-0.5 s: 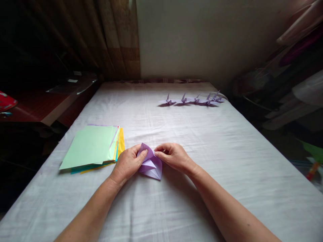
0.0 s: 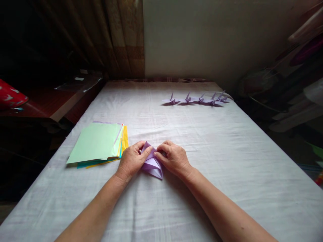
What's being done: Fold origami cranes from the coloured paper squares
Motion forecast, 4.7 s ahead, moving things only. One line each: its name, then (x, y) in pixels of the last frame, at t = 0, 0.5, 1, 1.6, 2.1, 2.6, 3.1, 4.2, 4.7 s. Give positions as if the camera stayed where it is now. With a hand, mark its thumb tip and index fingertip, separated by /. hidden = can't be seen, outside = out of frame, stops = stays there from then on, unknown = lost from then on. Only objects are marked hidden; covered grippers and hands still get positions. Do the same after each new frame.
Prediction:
left hand: (151, 148)/(147, 153) (149, 158)/(148, 149) (148, 159)/(147, 150) (144, 160)/(144, 156) (140, 154)/(139, 155) (147, 154)/(146, 156) (145, 151)/(148, 151) (147, 154)/(149, 155) (146, 154)/(149, 155)
right hand: (156, 153)/(156, 153) (158, 153)/(158, 152) (158, 154)/(151, 154) (156, 153)/(152, 154) (152, 155)/(149, 156) (157, 150)/(155, 152) (158, 151)/(158, 152) (160, 149)/(157, 148) (161, 148)/(158, 149)

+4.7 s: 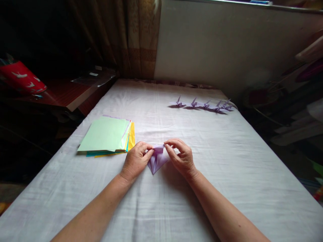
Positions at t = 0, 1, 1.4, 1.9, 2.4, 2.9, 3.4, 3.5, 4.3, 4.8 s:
partly folded purple origami paper: (158, 157) (158, 158) (157, 158) (158, 157) (156, 151) (157, 152) (155, 151) (155, 151) (156, 153) (158, 152)
left hand: (152, 151)/(155, 152) (152, 151)/(155, 152) (152, 151)/(154, 148) (160, 172)/(160, 156) (162, 182)/(161, 161) (159, 177)/(160, 160) (155, 179)/(159, 159) (154, 180)/(158, 161) (150, 175)/(149, 165) (154, 176)/(157, 156)
right hand: (167, 146)/(164, 147) (168, 146)/(164, 146) (165, 144)/(163, 146) (158, 137)/(156, 139) (156, 137)/(157, 139) (168, 138)/(168, 139) (159, 156)/(153, 147) (159, 158)/(155, 147) (165, 154)/(164, 141) (166, 153)/(166, 140)

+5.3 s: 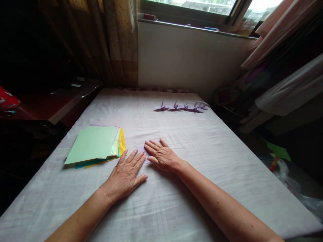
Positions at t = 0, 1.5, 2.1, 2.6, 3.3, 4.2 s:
partly folded purple origami paper: (144, 153) (155, 144) (152, 153) (147, 152) (149, 149) (150, 151)
left hand: (147, 176)/(147, 157) (151, 148)/(150, 143) (151, 153)/(145, 140) (141, 155)/(146, 148) (150, 158)/(151, 156) (144, 151)/(145, 154)
right hand: (148, 158)/(143, 147) (163, 147)/(160, 137) (157, 149)/(151, 142) (149, 144)/(147, 144) (158, 152)/(154, 153) (158, 149)/(155, 146)

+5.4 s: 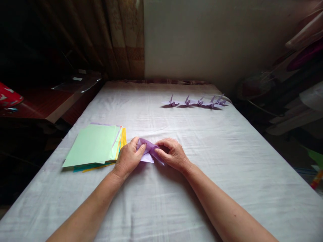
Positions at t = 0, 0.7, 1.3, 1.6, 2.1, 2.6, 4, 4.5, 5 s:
partly folded purple origami paper: (149, 151) (154, 157) (151, 158) (150, 159) (152, 159) (150, 161) (151, 158) (148, 157) (148, 156)
left hand: (143, 145)/(142, 147) (151, 153)/(150, 151) (144, 151)/(147, 147) (145, 151)/(146, 145) (146, 149)/(146, 149) (147, 149)/(145, 145) (146, 147)/(146, 139) (145, 147)/(142, 140) (139, 155)/(139, 153)
right hand: (156, 149)/(155, 149) (156, 148)/(155, 149) (155, 150)/(152, 149) (154, 153)/(151, 149) (156, 147)/(152, 147) (153, 150)/(153, 152) (156, 152)/(156, 154) (153, 154)/(153, 156) (155, 153)/(152, 152)

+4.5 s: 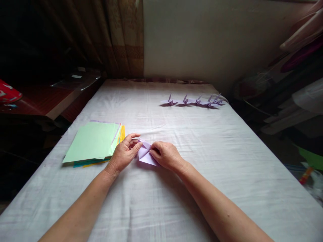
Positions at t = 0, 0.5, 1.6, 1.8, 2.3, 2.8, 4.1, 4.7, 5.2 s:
partly folded purple origami paper: (146, 154) (146, 153) (148, 156) (148, 155) (151, 154) (151, 155) (152, 148) stops
left hand: (143, 144)/(140, 138) (137, 152)/(137, 149) (143, 149)/(143, 150) (142, 149)/(144, 149) (145, 149)/(145, 151) (146, 149)/(148, 149) (156, 174)/(157, 154) (162, 182)/(158, 156) (162, 182)/(158, 156)
right hand: (151, 151)/(151, 153) (153, 150)/(150, 149) (149, 148)/(150, 150) (150, 145)/(150, 149) (155, 146)/(155, 150) (154, 147)/(153, 149) (151, 140)/(151, 141) (156, 133)/(155, 137) (157, 137)/(155, 140)

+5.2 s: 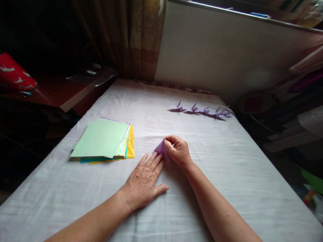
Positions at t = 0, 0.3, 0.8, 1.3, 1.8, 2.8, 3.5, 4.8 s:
left hand: (168, 188)/(166, 161) (167, 188)/(166, 161) (167, 187)/(166, 161) (166, 186)/(165, 161) (166, 186)/(165, 160) (168, 186)/(164, 160) (163, 182)/(162, 159) (162, 176)/(165, 161)
right hand: (167, 141)/(164, 144) (168, 141)/(165, 144) (165, 144)/(162, 143) (167, 139)/(164, 139) (164, 141)/(162, 143) (165, 140)/(165, 140) (164, 146)/(161, 142) (171, 156)/(168, 150)

